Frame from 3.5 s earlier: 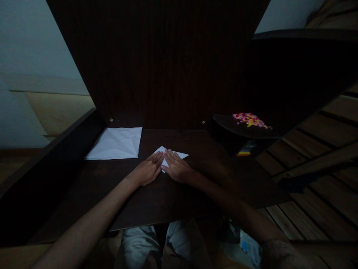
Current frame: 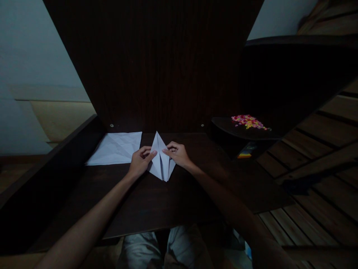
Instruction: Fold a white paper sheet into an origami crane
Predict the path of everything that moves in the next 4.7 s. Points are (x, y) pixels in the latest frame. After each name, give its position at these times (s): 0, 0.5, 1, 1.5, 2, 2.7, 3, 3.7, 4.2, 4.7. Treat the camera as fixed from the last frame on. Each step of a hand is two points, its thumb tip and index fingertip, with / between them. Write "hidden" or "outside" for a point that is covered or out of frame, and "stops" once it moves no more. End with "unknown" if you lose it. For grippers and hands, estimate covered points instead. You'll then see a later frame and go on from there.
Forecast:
left hand: (157, 152)/(156, 150) (160, 155)/(159, 154) (163, 158)/(161, 158) (162, 157)/(161, 157) (160, 154)/(161, 157) (158, 152)/(158, 158) (160, 153)/(160, 157) (158, 153)/(157, 151) (160, 155)/(157, 147) (161, 156)/(153, 143)
right hand: (162, 150)/(165, 152) (160, 151)/(162, 152) (159, 147)/(158, 147) (159, 142)/(157, 143) (158, 142)/(155, 141) (160, 146)/(161, 146) (160, 145)/(160, 145) (163, 152)/(163, 143) (165, 154)/(165, 151) (166, 152)/(168, 151)

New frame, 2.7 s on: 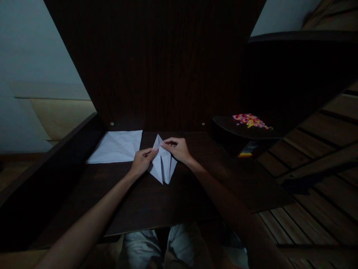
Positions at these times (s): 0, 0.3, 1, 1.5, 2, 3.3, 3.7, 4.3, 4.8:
white folded origami paper: (162, 161) (162, 161) (160, 156) (163, 157) (163, 154) (159, 148) (157, 153) (156, 152) (160, 149)
left hand: (159, 150)/(158, 157) (161, 152)/(160, 156) (159, 152)/(157, 149) (161, 154)/(157, 145) (161, 155)/(153, 142) (161, 156)/(154, 140) (160, 158)/(160, 147) (153, 148)/(149, 140) (146, 143)/(144, 139)
right hand: (161, 145)/(161, 145) (161, 144)/(161, 144) (164, 151)/(164, 142) (165, 153)/(165, 150) (166, 151)/(169, 150) (164, 161)/(165, 143) (164, 167)/(160, 151) (168, 165)/(164, 155) (176, 155)/(173, 150)

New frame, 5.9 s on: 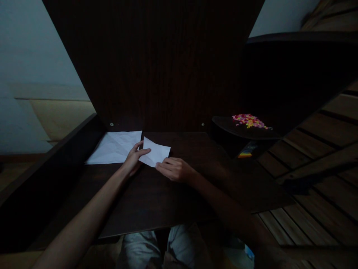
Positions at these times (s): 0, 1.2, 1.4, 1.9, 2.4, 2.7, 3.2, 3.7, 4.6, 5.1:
white folded origami paper: (154, 153) (161, 161) (161, 160) (159, 159) (161, 158) (161, 158) (162, 157) (159, 156) (159, 157) (168, 156)
left hand: (151, 150)/(147, 141) (151, 175)/(160, 149) (152, 173)/(160, 148) (153, 163)/(158, 147) (153, 165)/(159, 146) (155, 168)/(161, 147) (160, 154)/(160, 151) (160, 153)/(157, 151) (162, 154)/(158, 149) (159, 153)/(163, 151)
right hand: (162, 171)/(155, 171) (178, 172)/(166, 155) (176, 168)/(166, 154) (172, 165)/(165, 155) (171, 160)/(165, 152) (169, 159)/(164, 152) (168, 155)/(165, 153) (169, 154)/(163, 151) (165, 154)/(165, 154) (171, 148)/(172, 150)

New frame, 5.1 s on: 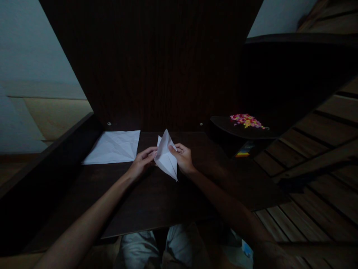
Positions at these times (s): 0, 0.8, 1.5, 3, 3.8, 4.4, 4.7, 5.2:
white folded origami paper: (167, 155) (164, 155) (168, 167) (167, 168) (167, 158) (164, 161) (161, 162) (160, 160)
left hand: (157, 153)/(161, 150) (160, 153)/(159, 149) (165, 163)/(164, 166) (166, 165)/(166, 157) (161, 154)/(162, 156) (165, 158)/(163, 159) (165, 161)/(163, 159) (158, 163)/(156, 153)
right hand: (170, 147)/(171, 150) (166, 150)/(167, 150) (166, 154)/(167, 154) (178, 143)/(179, 143) (167, 149)/(166, 149) (166, 149)/(163, 155) (165, 149)/(164, 155) (173, 148)/(174, 148)

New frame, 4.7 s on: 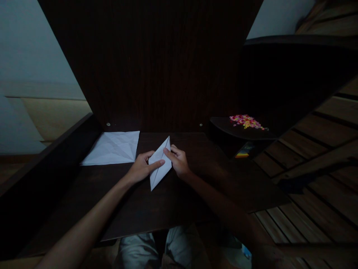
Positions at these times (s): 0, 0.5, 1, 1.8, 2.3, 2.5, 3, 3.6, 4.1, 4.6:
white folded origami paper: (161, 163) (160, 161) (161, 161) (162, 162) (164, 162) (164, 162) (167, 160) (167, 149) (164, 152) (161, 152)
left hand: (165, 162)/(163, 160) (158, 164)/(156, 154) (156, 163)/(162, 160) (159, 165)/(161, 160) (165, 172)/(164, 161) (166, 171)/(164, 161) (170, 170)/(170, 153) (164, 145)/(166, 137) (162, 141)/(162, 141) (162, 140)/(162, 141)
right hand: (165, 150)/(164, 155) (173, 149)/(174, 149) (164, 161)/(161, 151) (162, 168)/(162, 157) (169, 167)/(168, 155) (175, 166)/(173, 156) (176, 163)/(174, 156) (173, 137)/(170, 138) (164, 136)/(162, 139) (160, 136)/(160, 138)

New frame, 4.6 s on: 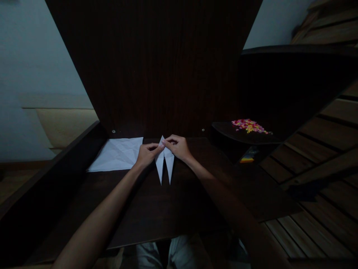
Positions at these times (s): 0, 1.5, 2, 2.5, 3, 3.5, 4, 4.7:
left hand: (165, 146)/(165, 147) (164, 153)/(162, 151) (165, 160)/(164, 158) (164, 161)/(163, 160) (164, 160)/(163, 161) (163, 161)/(163, 160) (164, 161)/(163, 161) (165, 158)/(164, 159)
right hand: (163, 142)/(163, 144) (169, 153)/(170, 155) (168, 159)/(170, 160) (168, 162)/(171, 162) (169, 161)/(172, 162) (168, 162)/(171, 162) (168, 162)/(171, 161) (167, 156)/(169, 159)

